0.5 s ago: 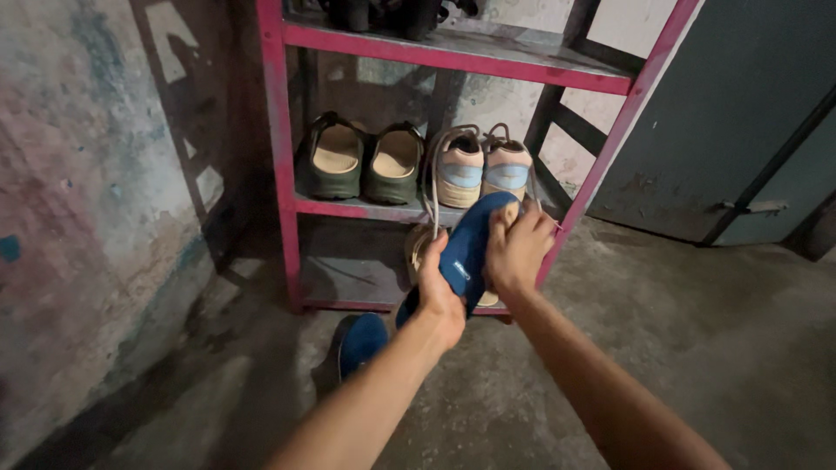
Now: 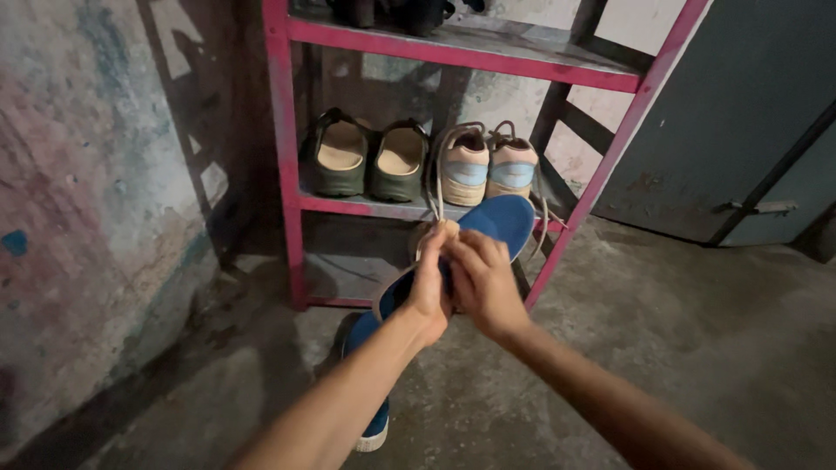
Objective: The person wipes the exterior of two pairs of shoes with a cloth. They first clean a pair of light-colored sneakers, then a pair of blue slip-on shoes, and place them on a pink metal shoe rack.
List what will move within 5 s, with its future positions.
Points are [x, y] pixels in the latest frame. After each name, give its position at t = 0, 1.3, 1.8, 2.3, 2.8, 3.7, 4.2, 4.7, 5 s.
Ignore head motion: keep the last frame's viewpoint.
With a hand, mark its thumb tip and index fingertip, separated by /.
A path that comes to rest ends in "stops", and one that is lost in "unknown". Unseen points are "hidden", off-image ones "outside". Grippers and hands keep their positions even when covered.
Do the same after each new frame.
blue slip-on shoe: [468, 248] [444, 253] [442, 260] [427, 263] [424, 257] [423, 261] [425, 257] [443, 247] [446, 229]
tan cleaning cloth: [448, 235] [448, 206] [467, 201] [462, 205] [449, 221] [431, 234] [459, 225] [511, 243] [479, 264]
left hand: [437, 231]/[462, 235] [428, 223]/[454, 219] [453, 232]/[472, 230] [455, 236]/[469, 232] [476, 309]/[461, 269] [494, 311]/[475, 268] [489, 300]/[460, 254] [475, 244]/[471, 237] [426, 194]/[457, 193]
right hand: [457, 266]/[449, 242] [466, 226]/[458, 201] [479, 219]/[472, 200] [479, 221]/[473, 201] [478, 236]/[450, 222] [464, 246]/[436, 239] [476, 249]/[459, 220] [527, 226]/[524, 212] [482, 244]/[485, 234]

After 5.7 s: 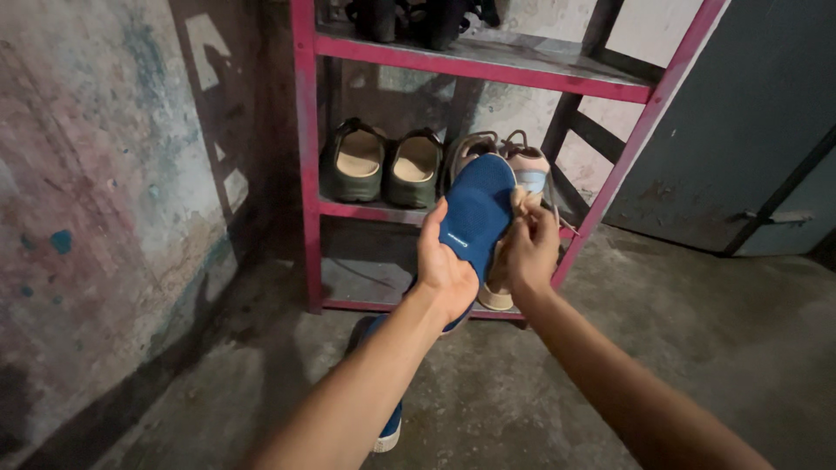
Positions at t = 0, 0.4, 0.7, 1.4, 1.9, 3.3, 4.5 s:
blue slip-on shoe: [468, 238] [446, 212] [445, 210] [426, 208] [455, 335] [424, 379] [403, 281]
blue slip-on shoe: [385, 392] [385, 392] [385, 392] [385, 392] [385, 392] [386, 345] [375, 230]
tan cleaning cloth: [516, 228] [467, 256] [472, 243] [451, 254] [503, 368] [513, 425] hidden
left hand: [439, 200]/[478, 198] [412, 185]/[447, 178] [407, 184]/[440, 176] [390, 184]/[423, 176] [446, 306]/[448, 306] [364, 393]/[352, 371] [350, 266]/[345, 265]
right hand: [521, 219]/[523, 208] [478, 252]/[485, 233] [482, 234]/[483, 216] [459, 245]/[462, 226] [497, 320]/[504, 315] [445, 390]/[441, 383] [418, 276]/[419, 278]

